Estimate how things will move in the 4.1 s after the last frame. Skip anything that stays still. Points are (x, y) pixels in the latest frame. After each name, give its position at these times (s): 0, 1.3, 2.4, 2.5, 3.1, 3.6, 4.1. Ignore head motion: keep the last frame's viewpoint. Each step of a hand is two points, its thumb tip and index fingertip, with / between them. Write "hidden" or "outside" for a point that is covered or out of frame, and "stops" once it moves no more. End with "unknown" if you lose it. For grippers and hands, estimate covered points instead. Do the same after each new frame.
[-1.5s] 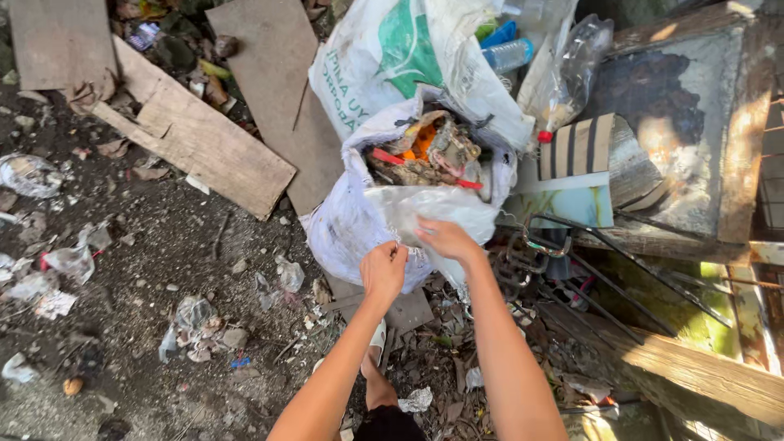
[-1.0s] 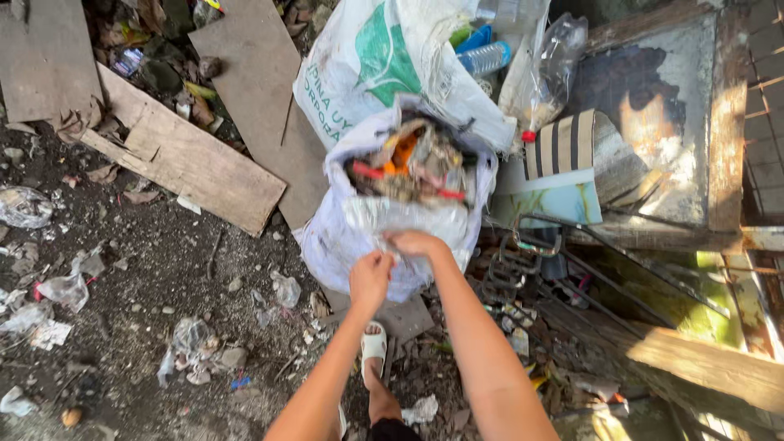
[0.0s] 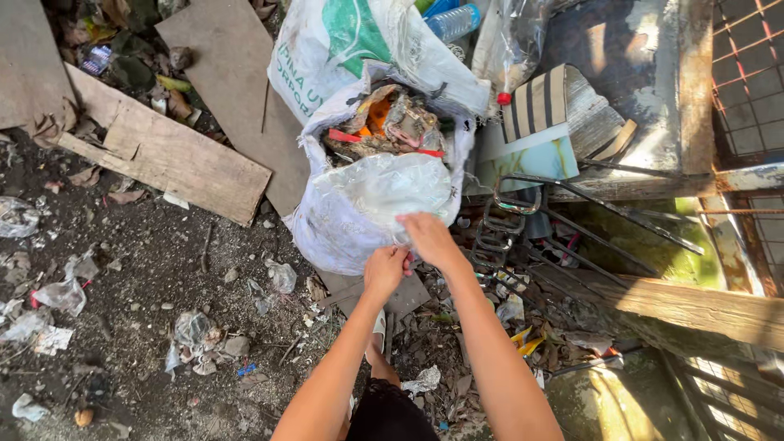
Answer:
translucent white plastic bag: (394, 190) (419, 234) hidden hidden hidden hidden hidden
left hand: (405, 246)/(410, 262) (558, 406)/(554, 409) outside outside outside outside outside
right hand: (407, 218)/(403, 216) outside outside outside outside outside outside

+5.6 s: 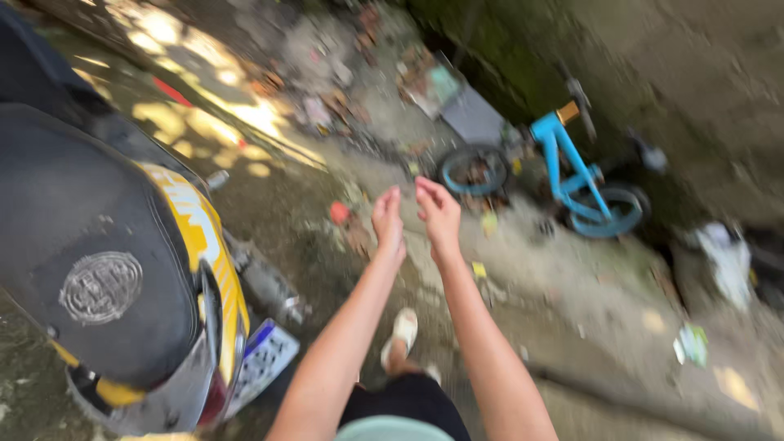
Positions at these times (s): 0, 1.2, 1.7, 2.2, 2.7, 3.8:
left hand: (392, 193)/(391, 189) (154, 14)/(151, 22) outside outside outside outside
right hand: (419, 192)/(417, 182) outside outside outside outside outside

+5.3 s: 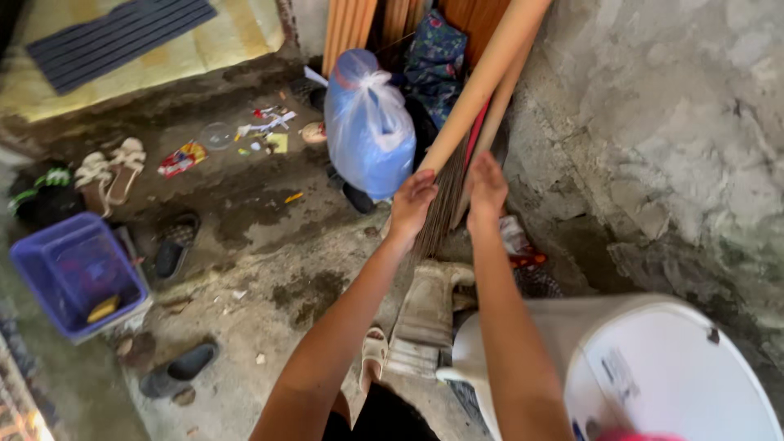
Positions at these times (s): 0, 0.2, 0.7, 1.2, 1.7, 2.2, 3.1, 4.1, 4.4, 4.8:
thick tan pole: (480, 86) (498, 62) (526, 31) (583, 39) (638, 17) (596, 40) (464, 105) (464, 105) (464, 105) hidden
stick broom with pink band: (441, 208) (441, 208) (441, 208) (441, 208) (441, 208) (441, 208) (456, 162) (268, 172) (286, 156) (291, 171)
left hand: (433, 187)/(429, 173) (454, 135)/(452, 115) (490, 102)/(482, 55) (577, 64)/(570, 26) (644, 30)/outside (590, 70)/(574, 49) (472, 110)/(475, 101) (267, 107)/(267, 118) (240, 132)/(226, 126) (291, 155)/(279, 166)
right hand: (474, 170)/(484, 157) (496, 92)/(530, 87) (495, 56)/(527, 53) (504, 146)/(539, 122) (553, 130)/(595, 117) (547, 127)/(574, 119) (486, 133)/(472, 136) (296, 150)/(277, 157) (275, 142)/(269, 140) (319, 183)/(303, 159)

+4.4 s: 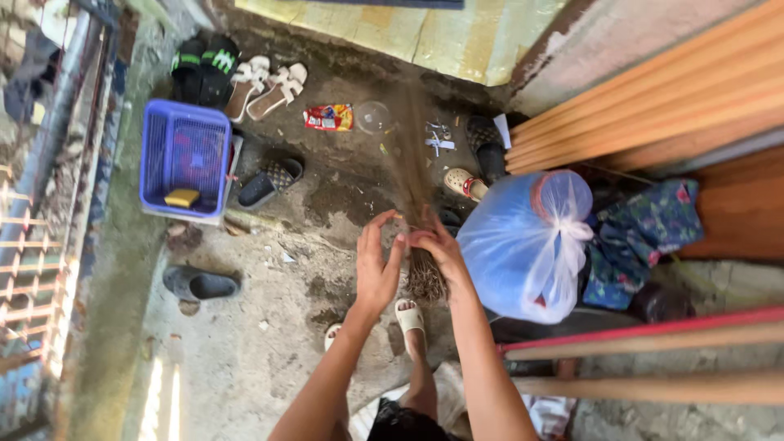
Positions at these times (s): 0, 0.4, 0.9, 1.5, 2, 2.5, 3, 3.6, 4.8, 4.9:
stick broom with pink band: (418, 214) (410, 210) (429, 226) (397, 195) (389, 236) (391, 236) (407, 239) (394, 287) (363, 253) (371, 236)
red snack wrapper: (328, 118) (336, 120) (337, 110) (275, 229) (255, 290) stops
yellow paper square: (421, 164) (421, 164) (421, 164) (421, 164) (421, 164) (421, 164) (421, 164) (321, 223) (271, 313) (271, 313)
clear round plastic lid: (372, 118) (365, 125) (293, 157) (295, 164) stops
left hand: (400, 236)/(391, 213) (423, 229)/(405, 224) (407, 225)/(391, 219) (388, 220)/(372, 220) (357, 252)/(340, 257) (362, 273)/(348, 276) (380, 270)/(366, 270) (385, 290)/(367, 295) (380, 281)/(373, 284) (379, 284)/(373, 285)
right hand: (422, 236)/(418, 216) (428, 280)/(431, 237) (467, 280)/(459, 237) (445, 235)/(430, 196) (420, 271)/(404, 243) (417, 276)/(405, 247) (429, 295)/(424, 262) (419, 334)/(402, 312) (424, 273)/(394, 255) (431, 270)/(406, 241)

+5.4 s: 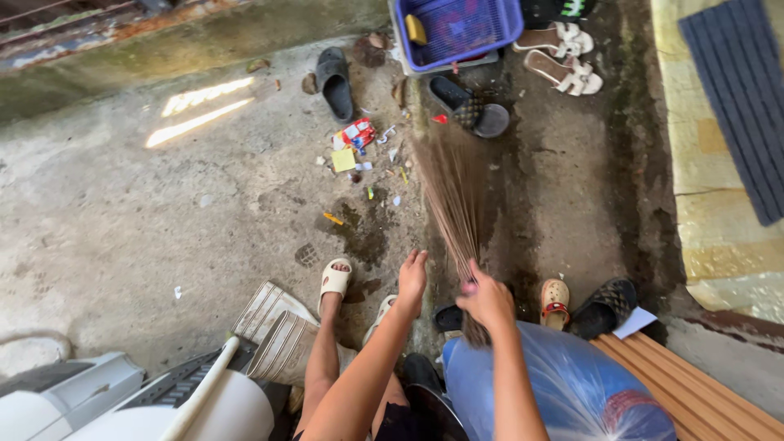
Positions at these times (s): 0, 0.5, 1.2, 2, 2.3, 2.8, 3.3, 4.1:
stick broom with pink band: (457, 227) (404, 183) (336, 227) (349, 226) (310, 214) (298, 204) (364, 178) (456, 151)
red snack wrapper: (356, 134) (356, 134) (238, 152) stops
yellow paper square: (343, 159) (343, 159) (286, 200) (269, 200) (258, 195) (270, 195) (283, 197) (283, 197)
left hand: (423, 254)/(416, 249) (362, 241)/(356, 233) (339, 248)/(330, 247) (299, 239)/(296, 247) (291, 239)/(296, 241) (289, 222)/(292, 224) (343, 211)/(344, 209) (399, 138)/(399, 138)
right hand: (459, 303)/(468, 261) (406, 245)/(415, 213) (361, 280)/(361, 246) (331, 273)/(360, 251) (335, 257)/(344, 236) (327, 245)/(340, 226) (380, 222)/(392, 197) (459, 201)/(478, 182)

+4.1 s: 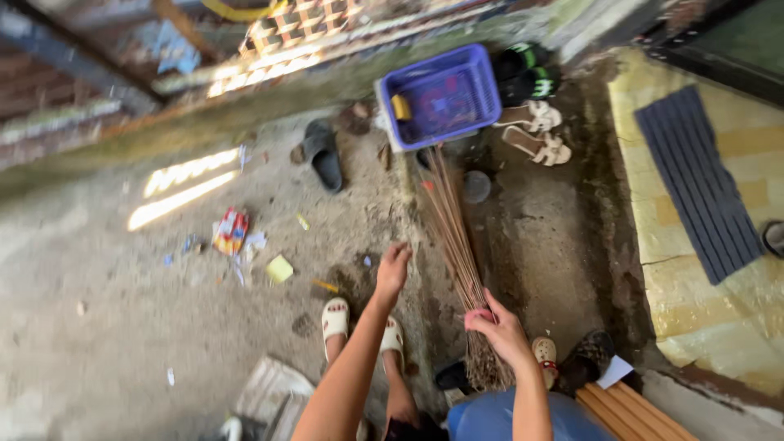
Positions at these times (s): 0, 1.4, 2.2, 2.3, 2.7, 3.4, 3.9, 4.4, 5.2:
stick broom with pink band: (462, 263) (423, 312) (405, 291) (389, 293) (387, 255) (239, 158) (252, 105) (273, 94) (488, 261)
plain dark gray slipper: (322, 156) (322, 156) (322, 156) (322, 156) (322, 156) (322, 156) (327, 160) (340, 148) (513, 287)
clear round plastic lid: (475, 186) (409, 235) (363, 225) (358, 223) (336, 218) stops
left hand: (408, 252)/(405, 245) (420, 305)/(413, 295) (380, 306)/(377, 295) (374, 307)/(372, 296) (365, 293)/(355, 268) (248, 166)/(228, 151) (270, 84)/(239, 69) (292, 83)/(265, 63) (498, 268)/(500, 241)
right hand: (471, 317)/(483, 289) (451, 381)/(452, 341) (419, 335)/(423, 301) (426, 341)/(420, 304) (396, 293)/(403, 267) (314, 169)/(310, 168) (308, 144)/(309, 146) (335, 148)/(332, 143) (537, 303)/(531, 292)

